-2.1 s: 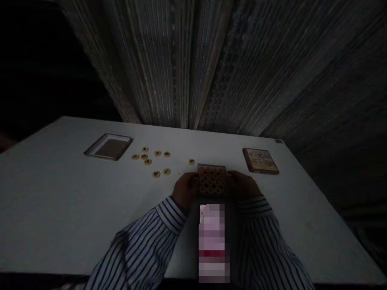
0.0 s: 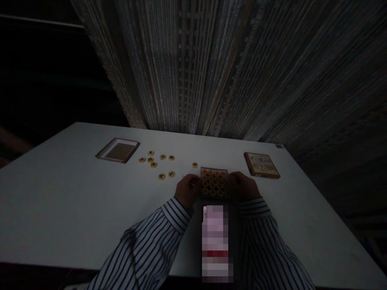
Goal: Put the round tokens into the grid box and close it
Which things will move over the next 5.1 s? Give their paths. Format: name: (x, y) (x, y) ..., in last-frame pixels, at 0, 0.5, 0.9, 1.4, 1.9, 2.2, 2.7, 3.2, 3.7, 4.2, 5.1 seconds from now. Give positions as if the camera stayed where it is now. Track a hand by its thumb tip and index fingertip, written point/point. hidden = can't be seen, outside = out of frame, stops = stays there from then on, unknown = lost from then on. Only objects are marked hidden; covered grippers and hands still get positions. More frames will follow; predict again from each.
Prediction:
left hand: (199, 181)/(200, 182) (199, 180)/(200, 180) (198, 180)/(200, 180) (187, 182)/(191, 182) (163, 174)/(166, 171) (142, 164)/(144, 160) (141, 164)/(142, 157) (141, 162)/(142, 157) (138, 160)/(138, 155) (135, 159)/(134, 154) (145, 163)/(142, 154)
right hand: (231, 177)/(229, 177) (231, 176)/(229, 177) (229, 174)/(227, 175) (217, 171)/(216, 173) (192, 165)/(192, 168) (177, 163)/(177, 165) (159, 162)/(160, 163) (156, 162)/(157, 162) (156, 164)/(155, 162) (158, 164)/(157, 160) (166, 168)/(164, 162)

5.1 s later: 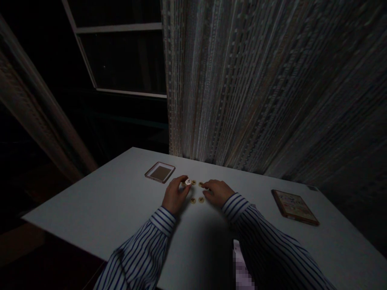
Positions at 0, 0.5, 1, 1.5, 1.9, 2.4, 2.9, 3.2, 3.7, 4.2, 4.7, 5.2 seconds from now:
round wooden token: (188, 182) (203, 188) (216, 195) (233, 206) (245, 213) (249, 218) hidden hidden hidden hidden hidden hidden
left hand: (189, 185)/(188, 177) (204, 193)/(203, 184) (217, 200)/(216, 191) (233, 210)/(232, 201) (245, 218)/(245, 209) (254, 220)/(255, 213) (248, 213)/(252, 210) (249, 213)/(251, 211) (250, 212)/(250, 211) (240, 205)/(240, 206) (232, 202)/(230, 202) (229, 202)/(229, 203)
right hand: (204, 192)/(201, 187) (216, 198)/(212, 192) (229, 203)/(223, 198) (241, 210)/(236, 207) (249, 214)/(243, 212) (256, 216)/(251, 213) (257, 215)/(252, 212) (256, 216)/(250, 212) (253, 220)/(248, 210) (261, 221)/(256, 211) (263, 222)/(259, 213) (261, 224)/(258, 217)

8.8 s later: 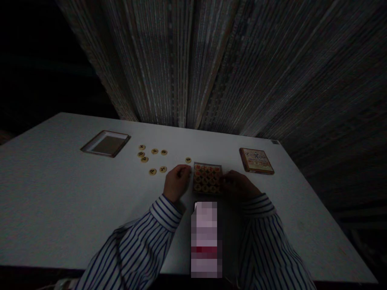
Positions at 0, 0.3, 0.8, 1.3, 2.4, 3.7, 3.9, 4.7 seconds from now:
left hand: (189, 168)/(191, 170) (189, 168)/(191, 170) (189, 169)/(191, 170) (189, 168)/(191, 170) (190, 171)/(189, 171) (189, 171)/(190, 174) (186, 173)/(186, 174) (148, 173)/(152, 168)
right hand: (223, 184)/(218, 180) (223, 184)/(218, 180) (223, 183)/(218, 180) (224, 184)/(218, 181) (227, 175)/(226, 176) (232, 169)/(228, 173) (236, 168)/(231, 173) (228, 172)/(222, 173)

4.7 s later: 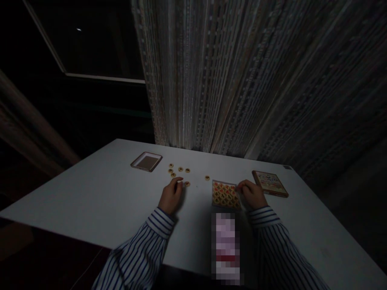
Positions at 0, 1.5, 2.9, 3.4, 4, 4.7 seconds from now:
round wooden token: (180, 169) (180, 169) (181, 167) (181, 165) (191, 171) (202, 177)
left hand: (182, 183)/(183, 180) (176, 173)/(176, 167) (181, 168)/(181, 161) (182, 167)/(183, 159) (192, 173)/(192, 168) (205, 179)/(204, 174)
right hand: (243, 188)/(238, 189) (202, 178)/(201, 171) (195, 176)/(193, 170) (199, 175)/(197, 169) (211, 181)/(208, 173) (229, 185)/(226, 180)

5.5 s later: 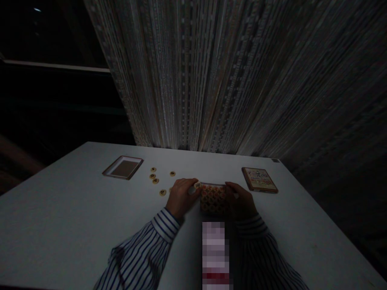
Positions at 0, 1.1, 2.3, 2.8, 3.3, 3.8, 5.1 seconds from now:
left hand: (199, 189)/(199, 182) (215, 203)/(212, 197) (209, 195)/(211, 194) (207, 193)/(209, 194) (200, 192)/(201, 189) (201, 194)/(204, 190) (201, 194)/(205, 190)
right hand: (228, 188)/(224, 184) (218, 198)/(216, 197) (215, 202)/(213, 192) (213, 200)/(210, 191) (222, 196)/(216, 187) (227, 194)/(223, 187) (225, 196)/(223, 193)

